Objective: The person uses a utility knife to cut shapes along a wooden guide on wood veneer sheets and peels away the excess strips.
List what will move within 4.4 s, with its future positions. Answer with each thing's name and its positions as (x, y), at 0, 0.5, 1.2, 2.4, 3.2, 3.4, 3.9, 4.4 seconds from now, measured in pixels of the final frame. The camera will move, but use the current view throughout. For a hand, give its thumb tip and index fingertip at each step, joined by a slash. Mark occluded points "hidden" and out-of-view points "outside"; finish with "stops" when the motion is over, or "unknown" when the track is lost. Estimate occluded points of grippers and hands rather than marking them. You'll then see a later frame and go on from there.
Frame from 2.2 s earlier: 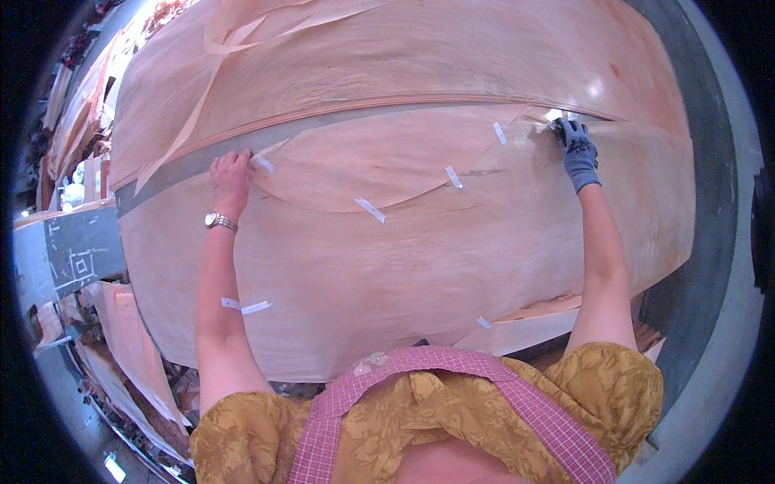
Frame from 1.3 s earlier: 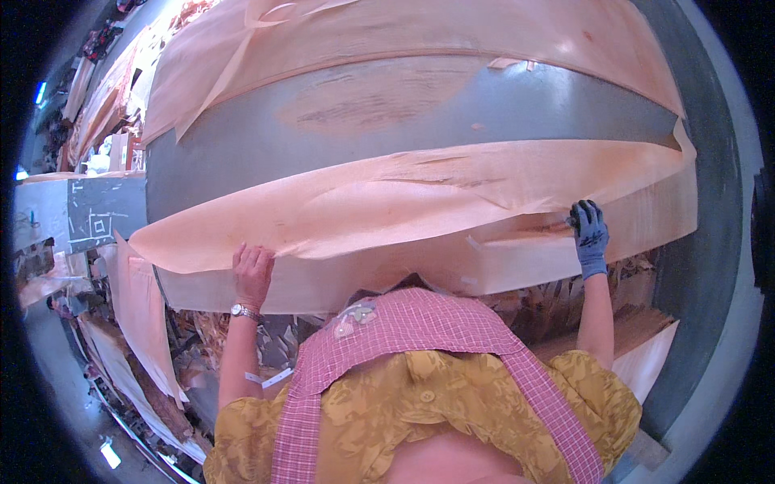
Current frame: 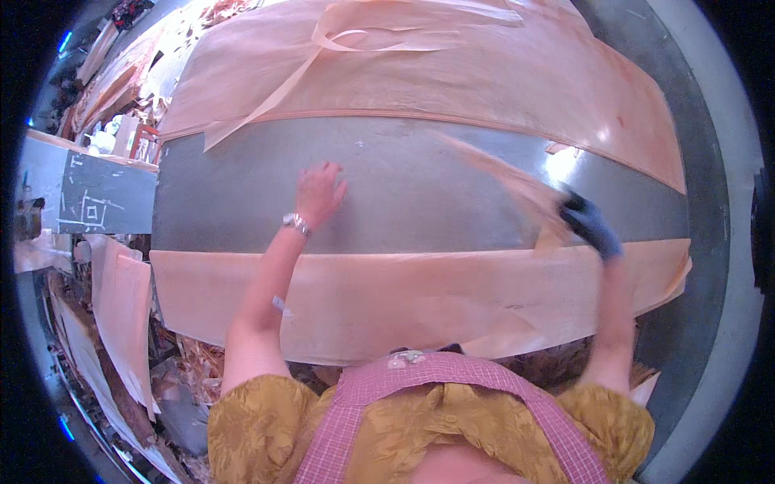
utility knife: (569, 208) (571, 162) (363, 64) (595, 147) (605, 166) (608, 167) (633, 172) (645, 171)
large veneer sheet with cracked edge: (424, 67) (424, 67) (401, 54) (470, 54) (410, 59) (394, 66) (398, 67) (406, 67)
left hand: (343, 183)/(340, 173) (324, 109)/(325, 111) (309, 82)/(319, 95) (296, 65)/(295, 68) (265, 83)/(269, 88) (239, 92)/(240, 105) (242, 85)/(238, 93) (245, 97)/(245, 104)
right hand: (568, 213)/(564, 209) (571, 170)/(572, 155) (359, 81)/(368, 74) (600, 126)/(599, 137) (621, 147)/(607, 145) (619, 149)/(606, 152) (635, 150)/(624, 149) (647, 150)/(637, 148)

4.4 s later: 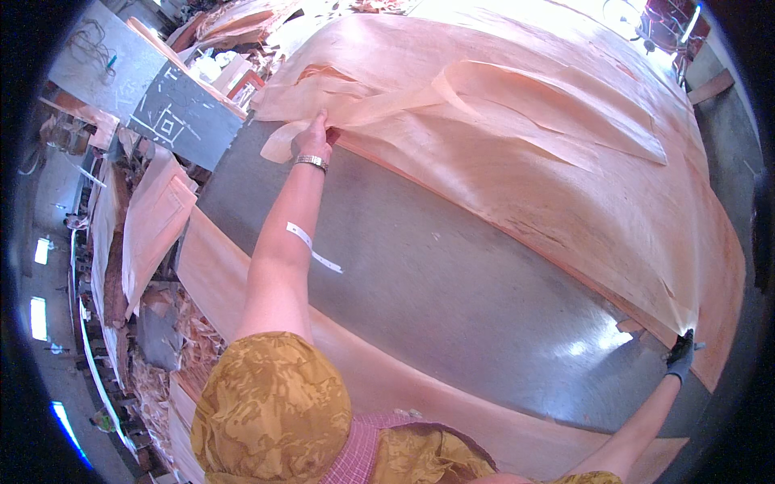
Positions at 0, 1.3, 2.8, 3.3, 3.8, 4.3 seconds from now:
utility knife: (682, 351) (434, 189) (438, 195) (436, 197) (432, 217) (435, 291)
large veneer sheet with cracked edge: (509, 145) (438, 91) (418, 88) (428, 81) (421, 86) (431, 121)
left hand: (324, 109)/(322, 116) (259, 77)/(256, 84) (238, 76)/(240, 79) (228, 64)/(230, 69) (201, 83)/(206, 88) (188, 151)/(195, 155)
right hand: (694, 330)/(687, 323) (437, 188)/(429, 166) (440, 188)/(431, 165) (438, 189)/(430, 162) (437, 206)/(428, 178) (436, 284)/(429, 254)

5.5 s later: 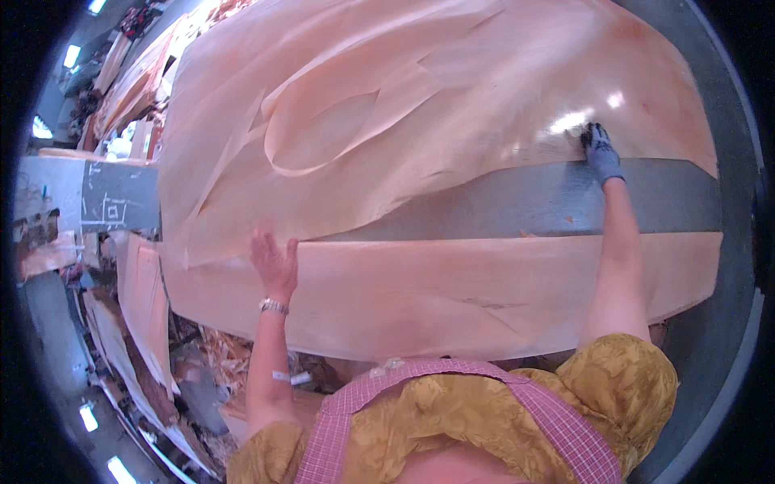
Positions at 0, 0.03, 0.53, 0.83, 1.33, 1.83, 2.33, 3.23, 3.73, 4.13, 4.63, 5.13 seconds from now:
utility knife: (587, 138) (585, 137) (609, 156) (566, 163) (421, 135) (457, 206) (452, 216) (376, 209) (477, 207) (422, 207) (424, 208) (436, 185)
large veneer sheet with cracked edge: (418, 103) (413, 107) (413, 119) (389, 124) stops
long curled veneer strip: (269, 139) (269, 139) (269, 139) (269, 139) (263, 155) (274, 173) (287, 169) (300, 168) (299, 170) (298, 162) (277, 157) (254, 151)
left hand: (292, 242)/(263, 221) (301, 241)/(272, 219) (356, 267)/(338, 237) (342, 230)/(328, 202) (311, 185)/(311, 186) (347, 219)/(354, 205) (361, 236)/(361, 224) (397, 224)/(334, 209) (401, 226)/(340, 207) (383, 229)/(346, 202) (293, 171)/(290, 170) (406, 234)/(416, 210)
right hand: (587, 136)/(593, 121) (588, 139)/(593, 123) (611, 157)/(613, 141) (566, 163)/(566, 143) (423, 134)/(412, 115) (454, 202)/(434, 190) (449, 214)/(434, 204) (387, 213)/(375, 213) (491, 211)/(484, 200) (432, 214)/(434, 208) (429, 214)/(431, 204) (437, 196)/(436, 190)

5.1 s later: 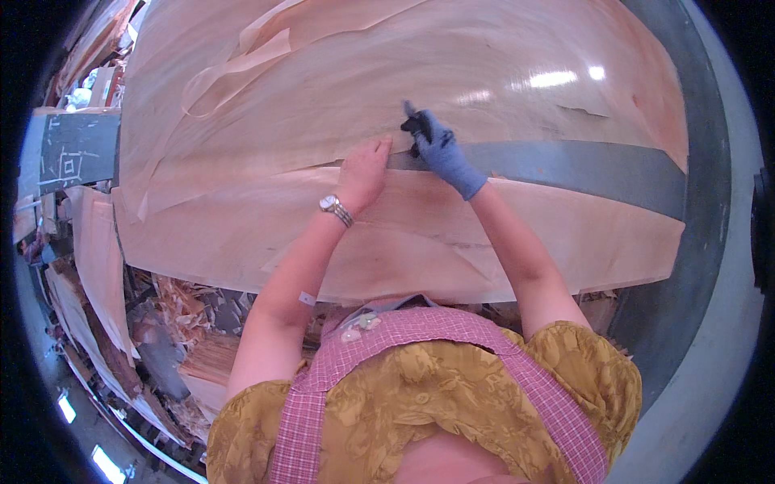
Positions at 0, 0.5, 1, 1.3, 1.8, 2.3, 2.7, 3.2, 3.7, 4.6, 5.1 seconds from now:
utility knife: (414, 119) (343, 233) (377, 245) (434, 152) (452, 140) (453, 118) (378, 120) (410, 145) (588, 103) (592, 122) (475, 367)
white paper tape strip: (308, 299) (308, 299) (337, 274) (412, 166) (421, 137) (415, 127) stops
left hand: (378, 165)/(390, 142) (383, 139)/(391, 128) (386, 152)/(387, 140) (401, 178)/(392, 146) (401, 160)/(414, 132) (401, 164)/(402, 138) (377, 171)/(366, 140) (376, 167)/(381, 141) (368, 171)/(378, 137) (371, 157)/(373, 129) (368, 216)/(386, 183)
right hand: (414, 129)/(414, 124) (336, 264)/(322, 237) (373, 275)/(368, 271) (422, 172)/(421, 172) (433, 147)/(431, 152) (437, 131)/(439, 135) (373, 133)/(391, 126) (399, 158)/(408, 162) (570, 100)/(574, 112) (579, 122)/(591, 129) (470, 363)/(474, 365)

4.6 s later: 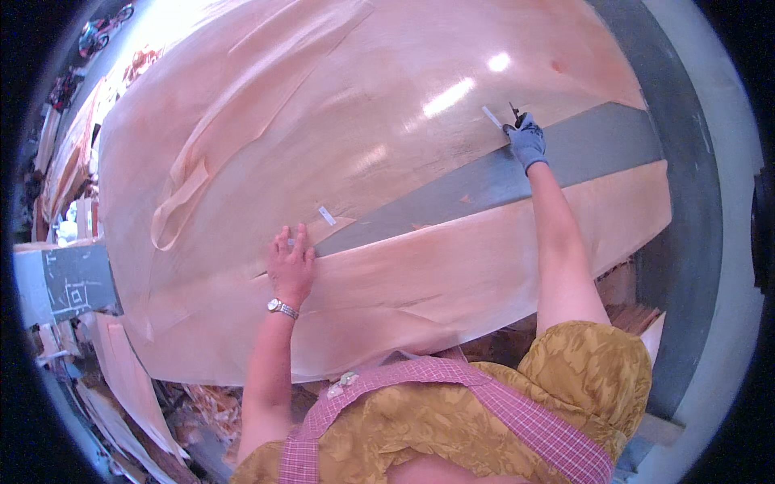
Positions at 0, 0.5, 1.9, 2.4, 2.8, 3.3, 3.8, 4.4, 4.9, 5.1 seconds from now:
utility knife: (517, 116) (489, 396) outside (262, 477) (178, 427) (148, 377) (142, 364) (124, 351) hidden hidden
large veneer sheet with taped oval patch: (406, 290) (406, 290) (406, 290) (406, 290) (406, 290) (406, 290) (406, 290) (161, 365) (132, 366) (134, 346)
long bamboo stick: hidden hidden outside (233, 464) (195, 416) (172, 361) (163, 347) (142, 342) (126, 315) (121, 312)
left hand: (309, 251)/(301, 226) (323, 304)/(321, 276) (238, 451)/(247, 449) (218, 471)/(218, 469) (198, 427)/(198, 420) (153, 349)/(152, 334) (153, 354)/(156, 357) (161, 369)/(160, 371) (98, 331)/(102, 343) (91, 272)/(94, 284)
right hand: (503, 124)/(519, 124) (483, 395)/(488, 394) outside (257, 473)/(256, 466) (184, 431)/(187, 424) (152, 378)/(154, 372) (143, 362)/(146, 360) (121, 349)/(126, 349) (117, 317)/(120, 316) (114, 312)/(116, 310)

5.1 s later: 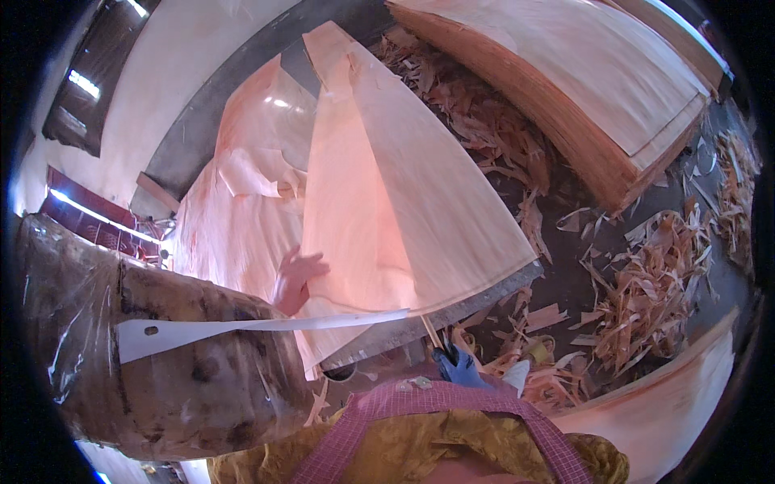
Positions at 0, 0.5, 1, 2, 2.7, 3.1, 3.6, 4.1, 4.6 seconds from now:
utility knife: hidden hidden hidden hidden (674, 129) (682, 71) (680, 62) (676, 76) (672, 71)
large veneer sheet with taped oval patch: (387, 181) (380, 187) (376, 170) (387, 165) (521, 104) (555, 50) (566, 47) (565, 59) (565, 63)
long bamboo stick: (431, 332) (417, 340) (442, 312) (525, 248) hidden hidden hidden hidden hidden
left hand: (310, 275)/(325, 272) (319, 315)/(329, 312) (313, 274)/(308, 261) (354, 288)/(362, 280) (593, 140)/(603, 128) (626, 53)/(633, 47) (643, 81)/(635, 82) (615, 117)/(612, 121) (608, 114)/(600, 122)
right hand: (436, 354)/(437, 358) (423, 356)/(422, 361) (464, 360)/(467, 359) (518, 247)/(520, 237) (669, 111)/(668, 116) (674, 57)/(675, 61) (673, 50)/(675, 56) (670, 68)/(671, 71) (669, 69)/(671, 75)

